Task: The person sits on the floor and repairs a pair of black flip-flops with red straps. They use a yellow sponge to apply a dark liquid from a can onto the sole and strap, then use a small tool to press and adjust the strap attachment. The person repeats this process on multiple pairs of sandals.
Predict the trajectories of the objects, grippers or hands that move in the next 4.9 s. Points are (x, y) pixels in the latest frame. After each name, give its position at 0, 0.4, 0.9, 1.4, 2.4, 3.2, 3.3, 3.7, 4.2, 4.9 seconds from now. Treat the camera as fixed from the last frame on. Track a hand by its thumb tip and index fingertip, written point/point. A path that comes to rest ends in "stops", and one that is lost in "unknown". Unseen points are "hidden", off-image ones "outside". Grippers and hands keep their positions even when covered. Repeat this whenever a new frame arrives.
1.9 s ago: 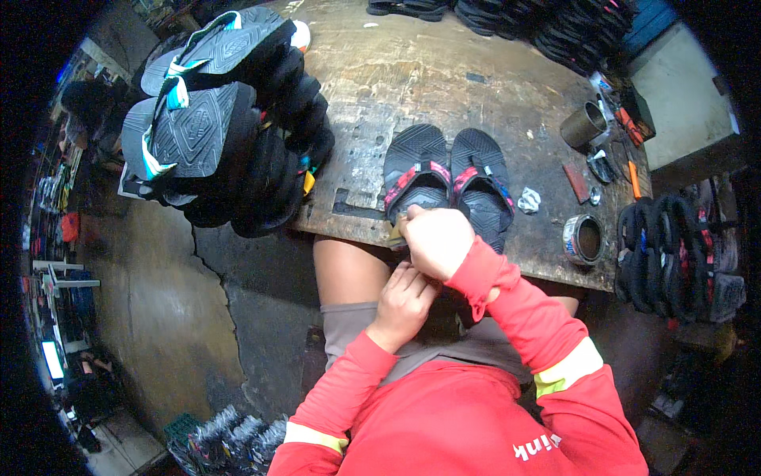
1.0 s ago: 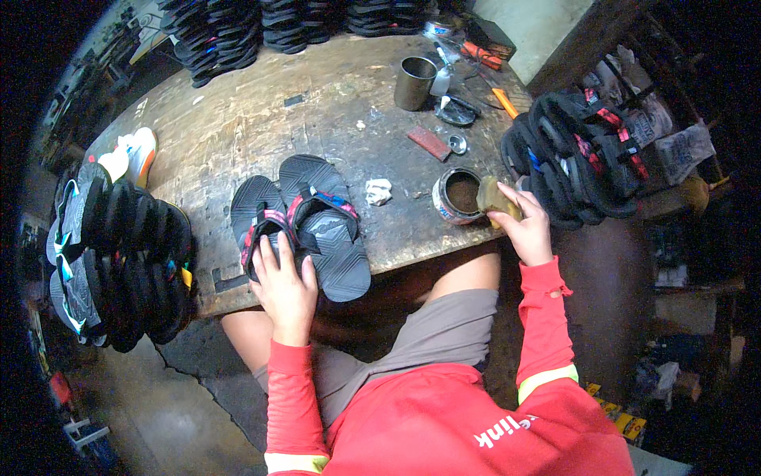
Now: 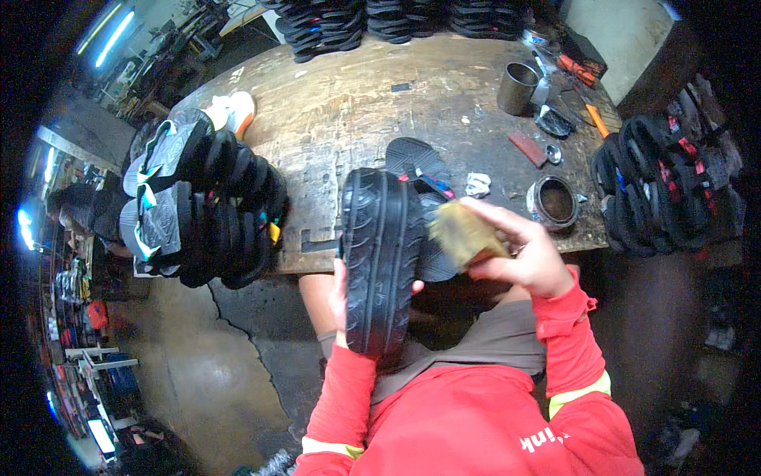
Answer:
black flip-flop with red strap: (380, 259) (375, 265) (379, 275) (400, 280) (363, 255) (396, 310) (388, 308) (344, 213) (335, 223) (335, 223)
black flip-flop with red strap: (426, 190) (426, 190) (426, 190) (426, 190) (426, 190) (426, 190) (426, 190) (426, 190) (423, 196) (390, 278)
yellow sponge: (464, 234) (396, 264) (400, 286) (453, 256) (398, 371) (426, 197) (414, 232) (540, 215) (572, 202) (407, 254)
left hand: (334, 259)/(385, 238) (331, 273)/(380, 253) (335, 280)/(379, 260) (352, 274)/(401, 253) (322, 240)/(376, 220) (348, 306)/(396, 288) (346, 299)/(390, 281) (357, 246)/(344, 223) (453, 225)/(434, 196) (338, 265)/(385, 252)
right hand: (474, 263)/(469, 201) (418, 296)/(384, 260) (419, 321)/(394, 284) (462, 280)/(446, 246) (422, 388)/(384, 355) (423, 217)/(417, 184) (417, 262)/(407, 218) (527, 242)/(539, 200) (572, 217)/(577, 194) (415, 292)/(400, 254)

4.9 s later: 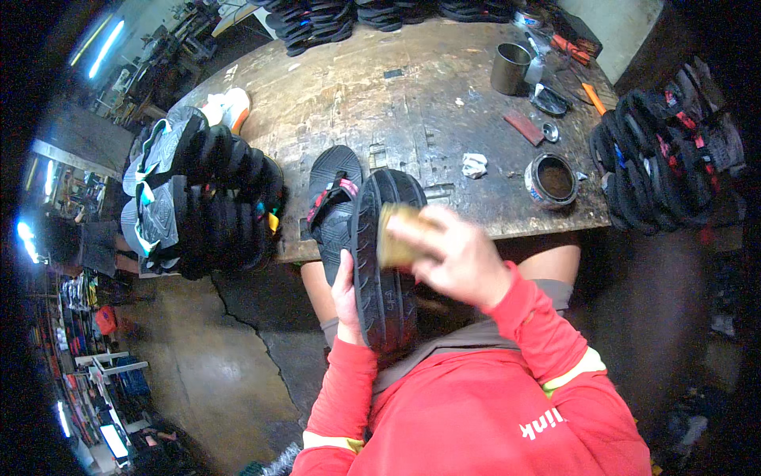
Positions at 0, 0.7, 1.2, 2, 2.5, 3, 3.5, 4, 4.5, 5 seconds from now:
black flip-flop with red strap: (386, 259) (364, 243) (388, 298) (351, 241) (383, 292) (374, 267) (384, 277) (413, 229) (417, 259) (421, 258)
yellow sponge: (403, 236) (400, 345) (431, 172) (405, 348) (440, 174) (447, 190) (401, 215) (500, 206) stops
left hand: (336, 251)/(383, 236) (333, 230)/(379, 212) (341, 278)/(395, 264) (319, 223)/(365, 201) (326, 275)/(378, 258) (338, 240)/(387, 226) (362, 231)/(401, 219) (441, 254)/(437, 229) (431, 297)/(442, 281) (434, 295)/(445, 281)
right hand: (414, 274)/(396, 236) (427, 363)/(383, 336) (444, 199)/(422, 169) (428, 365)/(389, 342) (454, 198)/(431, 164) (458, 239)/(435, 186) (428, 239)/(391, 214) (493, 223)/(507, 174) (454, 204)/(440, 186) (446, 223)/(440, 213)

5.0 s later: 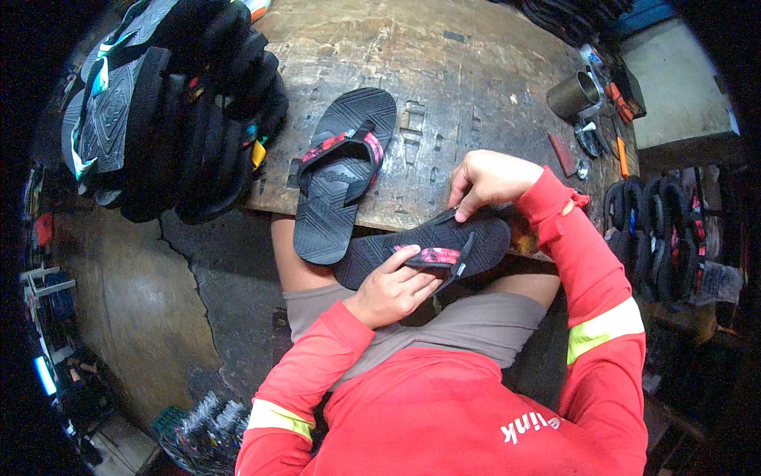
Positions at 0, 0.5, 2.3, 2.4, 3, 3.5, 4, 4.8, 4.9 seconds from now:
black flip-flop with red strap: (428, 250) (428, 252) (450, 184) (450, 184) (446, 190) (450, 191) (449, 192) (462, 201) (462, 204)
small red-handled snips: hidden hidden (470, 281) (458, 278) (463, 286) (466, 280) (467, 267) (455, 293) (473, 287)
left hand: (425, 290)/(441, 278) (426, 289)/(440, 278) (380, 247)/(386, 236) (389, 251)/(395, 240) (459, 207)/(453, 192) (459, 209)/(454, 199) (459, 211)/(454, 199) (457, 212)/(451, 202) (454, 218)/(449, 208)
right hand: (463, 219)/(454, 204) (450, 223)/(443, 208) (469, 279)/(466, 267) (458, 268)/(454, 259) (462, 282)/(460, 269) (462, 265)/(459, 257) (468, 251)/(464, 243) (454, 288)/(455, 279) (461, 291)/(465, 278)

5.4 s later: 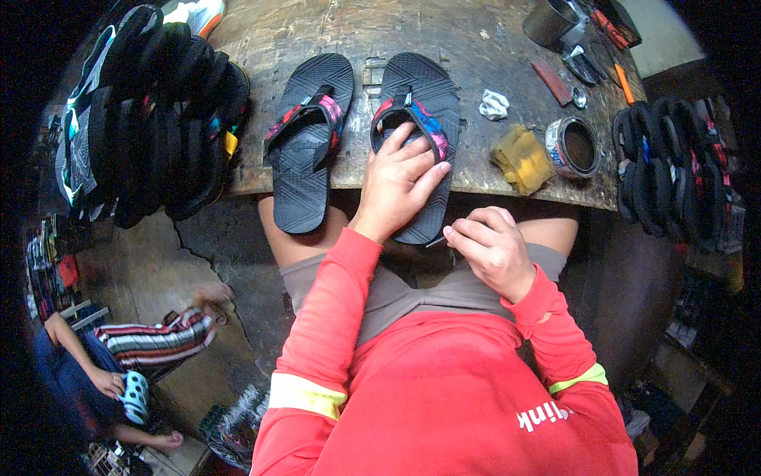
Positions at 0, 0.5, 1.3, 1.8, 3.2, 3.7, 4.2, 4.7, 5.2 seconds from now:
black flip-flop with red strap: (306, 140) (306, 140) (310, 137) (325, 163) (337, 266) stops
black flip-flop with red strap: (416, 143) (422, 132) (429, 97) stops
small red-handled snips: (442, 239) (479, 259) (415, 241) (450, 204) (416, 196) (418, 188) (403, 178) (397, 177) (387, 175)
left hand: (444, 169)/(439, 159) (455, 170)/(449, 135) (333, 142)/(273, 115) (346, 182)/(295, 146) (349, 283)/(322, 233) (344, 288)/(322, 234) (344, 295)/(322, 236) stops
right hand: (460, 245)/(448, 229) (474, 267)/(479, 249) (416, 252)/(414, 229) (447, 219)/(449, 197) (408, 191)/(402, 183) (410, 187)/(405, 182) (402, 185)/(400, 182) (398, 181)/(399, 180) (393, 180)/(391, 179)

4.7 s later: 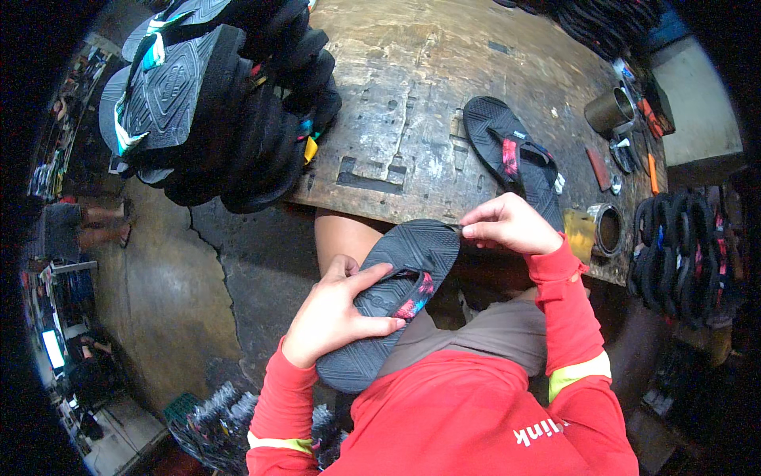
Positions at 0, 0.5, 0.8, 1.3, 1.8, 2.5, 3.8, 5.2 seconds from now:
black flip-flop with red strap: (392, 300) (392, 299) (392, 299) (391, 299) (412, 223) (414, 229) (428, 175) (419, 149)
black flip-flop with red strap: (516, 163) (516, 163) (516, 163) (516, 163) (516, 163) (516, 163) (523, 173) (500, 180)
small red-handled snips: (459, 227) (451, 223) (447, 226) (445, 226) (488, 271) (484, 286) (505, 267) (511, 284)
left hand: (397, 328)/(385, 268) (395, 329)/(384, 269) (395, 328)/(385, 269) (392, 329)/(384, 269) (388, 256)/(416, 234) (403, 241)/(414, 205) (417, 199)/(425, 179) (464, 168)/(442, 155)
right hand: (461, 232)/(458, 230) (457, 230)/(452, 227) (453, 232)/(448, 228) (452, 231)/(447, 230) (490, 253)/(486, 242) (481, 265)/(476, 256) (502, 279)/(506, 266) (507, 288)/(507, 274)

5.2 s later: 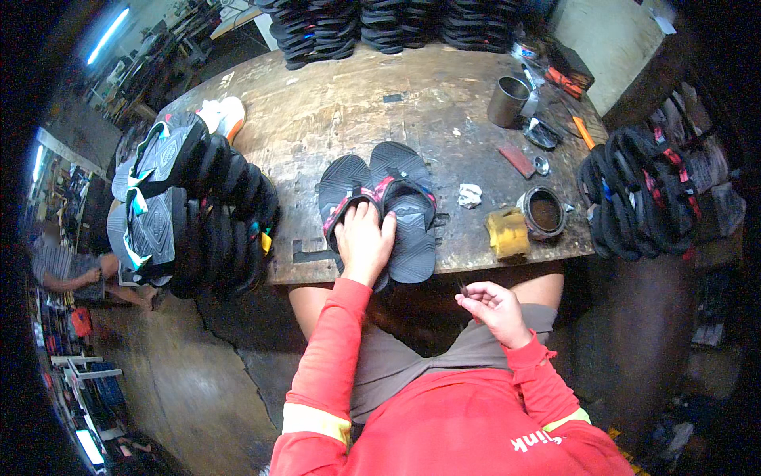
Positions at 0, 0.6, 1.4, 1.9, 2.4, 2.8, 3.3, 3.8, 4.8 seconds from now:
black flip-flop with red strap: (351, 214) (350, 220) (348, 219) (349, 219) (345, 219) (340, 229) (337, 214) (343, 219) (344, 220)
small red-handled snips: (467, 297) (457, 299) (479, 288) (476, 287) (487, 283) (494, 285) (494, 289) (467, 266) (419, 227)
left hand: (391, 216)/(372, 212) (391, 222)/(371, 215) (387, 222)/(368, 217) (388, 223)/(369, 219) (385, 225)/(367, 223) (377, 232)/(359, 230) (370, 220)/(356, 215) (392, 227)/(366, 218) (390, 224)/(368, 222)
right hand: (463, 302)/(461, 290) (454, 301)/(452, 290) (481, 282)/(475, 278) (483, 278)/(468, 272) (496, 278)/(479, 271) (504, 277)/(488, 272) (503, 283)/(490, 275) (476, 258)/(458, 251) (428, 223)/(418, 210)

